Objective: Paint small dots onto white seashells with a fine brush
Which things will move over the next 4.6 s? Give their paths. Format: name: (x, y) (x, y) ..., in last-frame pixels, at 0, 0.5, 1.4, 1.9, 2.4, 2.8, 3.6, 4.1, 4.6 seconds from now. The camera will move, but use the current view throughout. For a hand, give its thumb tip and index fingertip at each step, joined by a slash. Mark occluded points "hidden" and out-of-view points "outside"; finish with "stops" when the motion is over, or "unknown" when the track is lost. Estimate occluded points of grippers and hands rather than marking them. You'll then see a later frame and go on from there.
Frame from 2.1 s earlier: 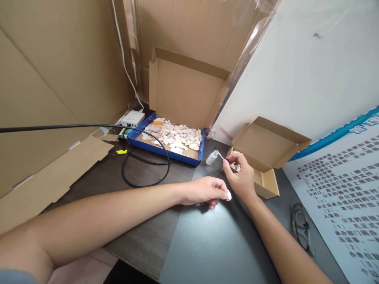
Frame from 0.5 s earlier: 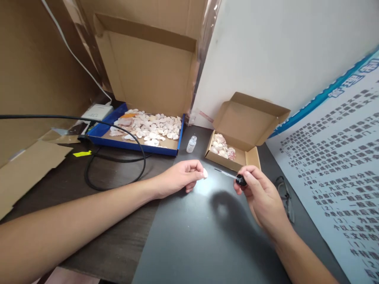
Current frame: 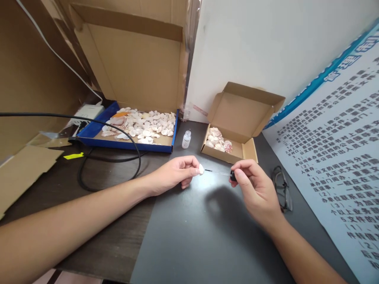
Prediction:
small white seashell: (201, 169) (203, 172) (205, 174) (204, 172) (203, 175) stops
fine brush with black cap handle: (229, 174) (229, 173) (221, 176) (228, 173) (229, 176) (227, 177) (226, 177) (225, 174) (223, 176)
left hand: (205, 172)/(199, 174) (206, 174)/(201, 177) (207, 175)/(202, 176) (208, 176)/(202, 177) (208, 177)/(201, 178) (204, 179)/(199, 180) (201, 179)/(200, 179) (204, 178)/(199, 178) (205, 179)/(197, 181)
right hand: (234, 170)/(232, 174) (233, 170)/(232, 174) (229, 171)/(225, 173) (236, 169)/(232, 172) (234, 169)/(231, 174) (231, 171)/(229, 174) (227, 175)/(232, 173) (227, 176)/(231, 174) (226, 180)/(231, 175)

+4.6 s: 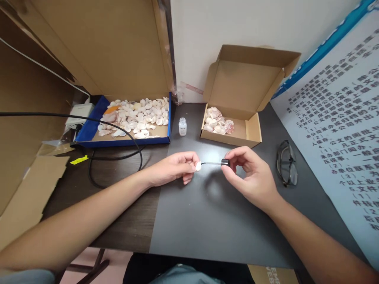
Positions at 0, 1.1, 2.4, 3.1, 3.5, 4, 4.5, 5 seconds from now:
fine brush with black cap handle: (221, 163) (224, 167) (220, 171) (223, 171) (227, 177) (221, 173) (225, 177) (230, 171)
right hand: (224, 166)/(229, 161) (222, 173)/(230, 168) (221, 177)/(230, 172) (222, 177)/(231, 174) (224, 182)/(235, 179) (221, 180)/(231, 176) (223, 182)/(234, 178) (227, 175)/(238, 171)

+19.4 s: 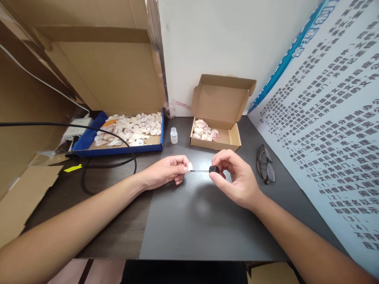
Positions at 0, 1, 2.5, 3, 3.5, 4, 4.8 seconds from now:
right hand: (209, 174)/(216, 169) (212, 169)/(218, 167) (209, 166)/(211, 161) (208, 164)/(208, 161) (205, 168)/(207, 166) (207, 168)/(206, 166) (211, 165)/(212, 166)

